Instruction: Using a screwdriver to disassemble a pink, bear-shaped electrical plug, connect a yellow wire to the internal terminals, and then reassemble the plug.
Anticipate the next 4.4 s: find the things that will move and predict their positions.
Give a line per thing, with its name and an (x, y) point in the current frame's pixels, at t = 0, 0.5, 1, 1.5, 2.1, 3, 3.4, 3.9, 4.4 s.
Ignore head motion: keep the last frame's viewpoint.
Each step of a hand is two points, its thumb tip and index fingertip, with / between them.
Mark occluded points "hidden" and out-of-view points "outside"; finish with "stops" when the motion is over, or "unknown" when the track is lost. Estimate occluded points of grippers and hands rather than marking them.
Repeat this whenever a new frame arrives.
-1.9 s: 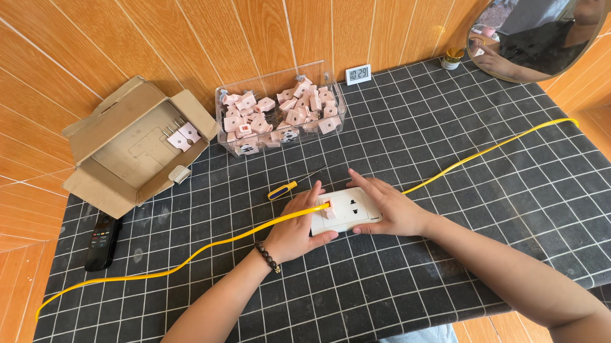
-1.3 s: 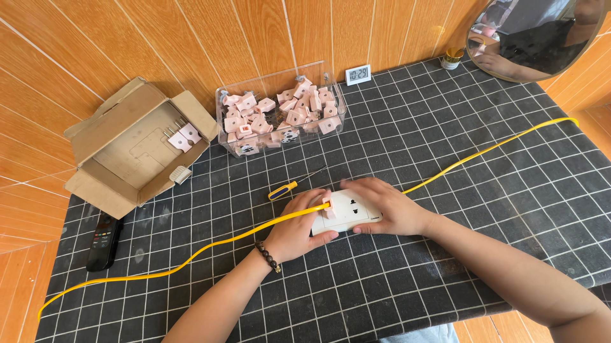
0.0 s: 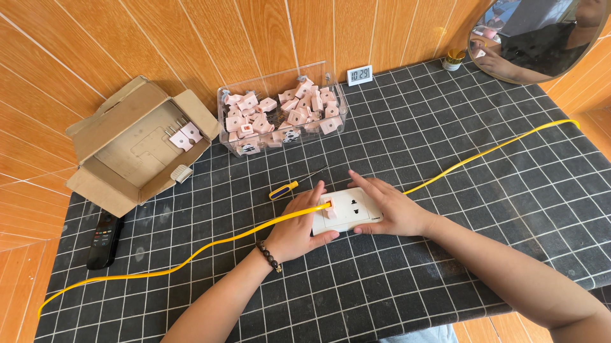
right hand: (355, 234)/(349, 176) (355, 234)/(349, 175) (355, 233)/(349, 175) (355, 233)/(348, 175) (353, 233)/(344, 188) (354, 232)/(345, 180) stops

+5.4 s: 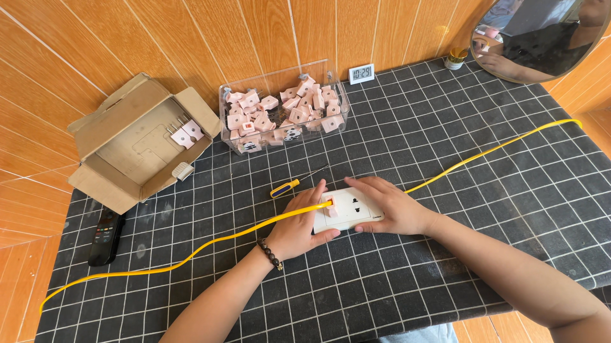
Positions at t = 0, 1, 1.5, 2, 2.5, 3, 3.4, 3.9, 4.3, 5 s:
pink bear-shaped plug: (330, 207) (330, 207) (330, 207) (330, 207) (331, 207) (358, 200) stops
yellow plug wire: (207, 244) (207, 244) (207, 244) (207, 244) (212, 241) (232, 235) (229, 244) stops
left hand: (337, 231)/(327, 183) (336, 230)/(326, 182) (337, 230)/(328, 183) (337, 229)/(326, 181) (339, 226)/(334, 187) (362, 204)/(361, 190) (344, 229)/(341, 188) (342, 232)/(337, 189) (342, 232)/(338, 188) (341, 232)/(334, 183)

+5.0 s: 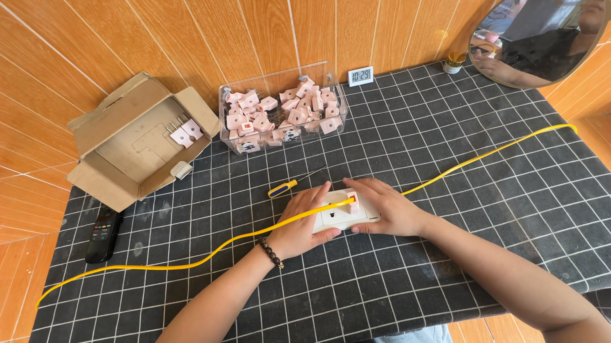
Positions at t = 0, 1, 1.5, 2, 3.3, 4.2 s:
pink bear-shaped plug: (353, 203) (353, 203) (353, 203) (353, 203) (353, 203) (345, 229)
yellow plug wire: (225, 243) (225, 243) (225, 243) (225, 243) (225, 243) (213, 289)
left hand: (337, 232)/(331, 184) (337, 232)/(329, 183) (337, 232)/(330, 182) (337, 231)/(330, 184) (337, 233)/(334, 185) (347, 255)/(361, 241)
right hand: (351, 232)/(345, 183) (352, 233)/(348, 177) (352, 233)/(348, 178) (351, 233)/(347, 180) (350, 232)/(344, 187) (360, 225)/(363, 181)

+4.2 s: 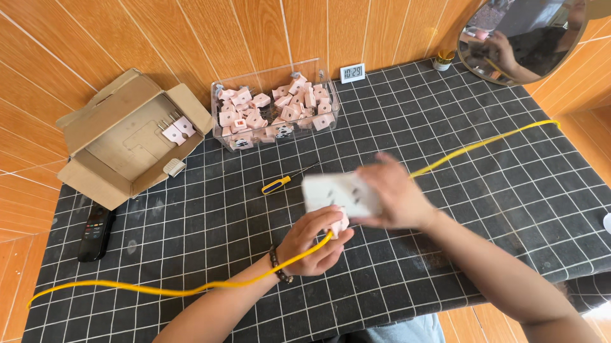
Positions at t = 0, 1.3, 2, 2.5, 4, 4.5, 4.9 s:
white power socket block: (344, 195) (426, 123) stops
pink bear-shaped plug: (338, 224) (321, 180) (347, 164) stops
yellow-handled screwdriver: (284, 181) (284, 181) (283, 183) (301, 189) (301, 185) (301, 190) (301, 191)
yellow plug wire: (209, 285) (202, 243) (219, 235) (223, 235) (226, 230) (224, 231) (222, 237)
left hand: (340, 249)/(353, 235) (334, 219)/(331, 185) (279, 196)/(284, 178) (302, 198)/(303, 184) (300, 189)/(304, 177) (292, 188)/(302, 186) (296, 188)/(301, 185)
right hand: (353, 220)/(355, 176) (322, 176)/(316, 195) (356, 154)/(334, 155) (358, 155)/(333, 157) (348, 167)/(342, 155) stops

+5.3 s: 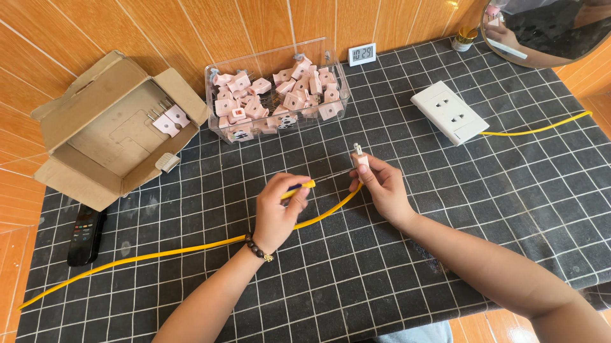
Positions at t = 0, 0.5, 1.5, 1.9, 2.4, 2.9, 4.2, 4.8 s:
left hand: (306, 190)/(309, 179) (301, 185)/(305, 177) (297, 184)/(307, 187) (295, 183)/(307, 188) (304, 187)/(307, 182) (308, 189)/(306, 175) (310, 191)/(307, 175) (301, 183)/(308, 183)

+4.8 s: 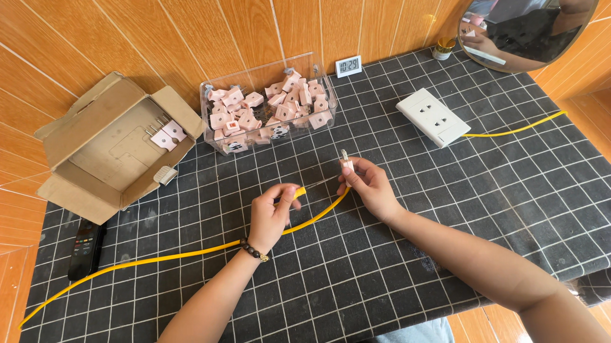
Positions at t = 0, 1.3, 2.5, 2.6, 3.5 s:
yellow-handled screwdriver: (300, 191) (322, 227) (311, 220) stops
pink plug casing half: hidden hidden (370, 158) (370, 157) (386, 140)
left hand: (291, 188)/(299, 189) (318, 220)/(320, 211) (315, 212)/(317, 204) stops
right hand: (344, 169)/(338, 163) (346, 164)/(349, 150) (345, 164)/(346, 149) (350, 161)/(352, 147) (380, 141)/(387, 130)

